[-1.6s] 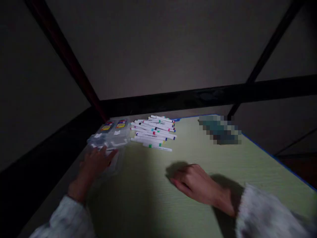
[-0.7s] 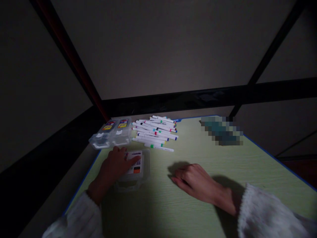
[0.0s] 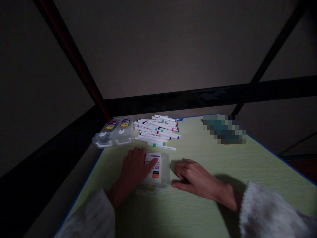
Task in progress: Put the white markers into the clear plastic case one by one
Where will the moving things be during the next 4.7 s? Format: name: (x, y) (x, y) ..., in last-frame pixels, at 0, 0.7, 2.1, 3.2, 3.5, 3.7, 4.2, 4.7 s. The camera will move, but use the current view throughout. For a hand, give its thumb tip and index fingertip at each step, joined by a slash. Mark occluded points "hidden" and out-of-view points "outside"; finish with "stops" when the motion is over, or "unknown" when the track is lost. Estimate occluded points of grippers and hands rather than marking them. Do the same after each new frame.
clear plastic marker case: (152, 170) (154, 171) (171, 157) (159, 139) (174, 150) (175, 155) (178, 155) (177, 157)
left hand: (155, 159)/(146, 152) (150, 154)/(149, 151) (165, 165)/(162, 151) (159, 158)/(150, 147) (157, 165)/(159, 153) (158, 165)/(168, 156) (168, 173)/(180, 163) (158, 156)/(148, 139)
right hand: (173, 184)/(181, 181) (170, 193)/(176, 179) (195, 145)/(196, 139) (184, 153)/(177, 151) (193, 153)/(176, 150) (205, 152)/(173, 146) (189, 154)/(177, 147) (189, 157)/(177, 145)

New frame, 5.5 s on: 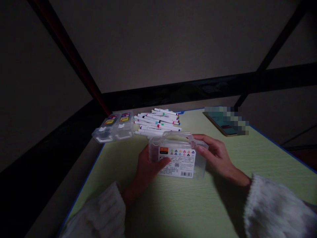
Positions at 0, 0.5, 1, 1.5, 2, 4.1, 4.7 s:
clear plastic marker case: (177, 157) (179, 160) (180, 162) (174, 153) (178, 153) (177, 155) (181, 146)
left hand: (171, 158)/(164, 148) (171, 160)/(165, 151) (172, 161)/(165, 153) (168, 154)/(161, 148) (165, 148)/(160, 140) (148, 143)/(157, 147) (168, 155)/(168, 150)
right hand: (195, 147)/(189, 141) (197, 145)/(187, 143) (203, 138)/(195, 153) (193, 145)/(183, 139) (191, 143)/(184, 139) (192, 147)/(186, 141) (196, 139)/(189, 136)

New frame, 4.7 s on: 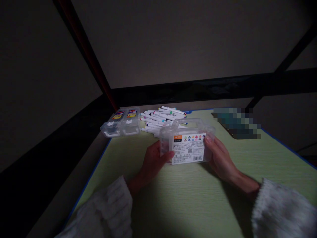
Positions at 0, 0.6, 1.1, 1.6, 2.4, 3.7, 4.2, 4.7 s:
clear plastic marker case: (188, 144) (189, 146) (198, 149) (198, 153) (197, 151) (187, 148) (186, 145) (185, 143)
left hand: (175, 151)/(174, 147) (175, 160)/(176, 147) (189, 180)/(184, 148) (191, 190)/(187, 145) (181, 173)/(184, 145) (145, 138)/(170, 130) (142, 134)/(167, 129) (142, 134)/(168, 128)
right hand: (204, 138)/(197, 135) (199, 142)/(194, 137) (199, 147)/(197, 138) (198, 150)/(197, 133) (201, 151)/(201, 130) unknown

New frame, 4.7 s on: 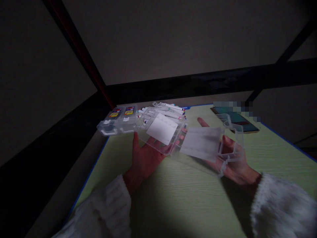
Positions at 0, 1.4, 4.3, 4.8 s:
clear plastic marker case: (181, 139) (184, 133) (179, 143) (180, 143)
left hand: (138, 131)/(164, 124) (138, 138)/(160, 132) (140, 137)/(152, 133) (141, 138)/(155, 133)
right hand: (221, 135)/(200, 121) (226, 124)/(204, 121) (213, 127)/(206, 122) (213, 128)/(206, 123)

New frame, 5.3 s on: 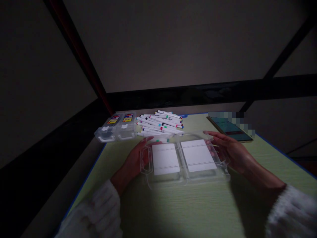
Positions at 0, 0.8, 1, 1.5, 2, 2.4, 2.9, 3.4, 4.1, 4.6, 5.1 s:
clear plastic marker case: (182, 159) (183, 167) (183, 167) (185, 168) (190, 167) stops
left hand: (148, 141)/(154, 137) (153, 145)/(153, 145) (154, 146)/(153, 146) (156, 146)/(156, 147) (156, 152)/(158, 147) (156, 154)/(157, 147) (156, 154)/(156, 147) (151, 144)/(155, 140) (153, 148)/(156, 141) (152, 147)/(154, 146) (153, 148)/(153, 148)
right hand: (211, 139)/(206, 132) (205, 144)/(204, 142) (204, 146)/(204, 144) (206, 143)/(203, 142) (211, 142)/(205, 140) (212, 141)/(208, 139) (210, 140)/(208, 137) (203, 142)/(200, 139) (199, 148)/(194, 145) (198, 149)/(193, 148) (197, 150)/(192, 150)

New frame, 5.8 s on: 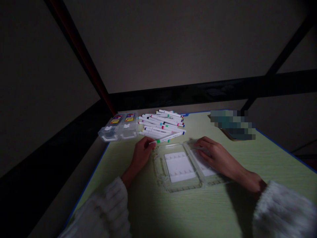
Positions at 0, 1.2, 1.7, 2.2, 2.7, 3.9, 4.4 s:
white marker with green band: (166, 138) (174, 151) (174, 152) (170, 155) (170, 162) (170, 166) (170, 167)
left hand: (155, 143)/(155, 144) (159, 143)/(159, 145) (160, 143)/(159, 144) (160, 143)/(155, 141) (162, 145)/(158, 144) (165, 150)/(166, 148) (165, 152)/(166, 152)
right hand: (199, 150)/(194, 149) (193, 162)/(187, 156) (192, 164)/(186, 160) (188, 173)/(179, 167) (182, 188)/(177, 180) (177, 197)/(173, 191) (177, 197)/(174, 193)

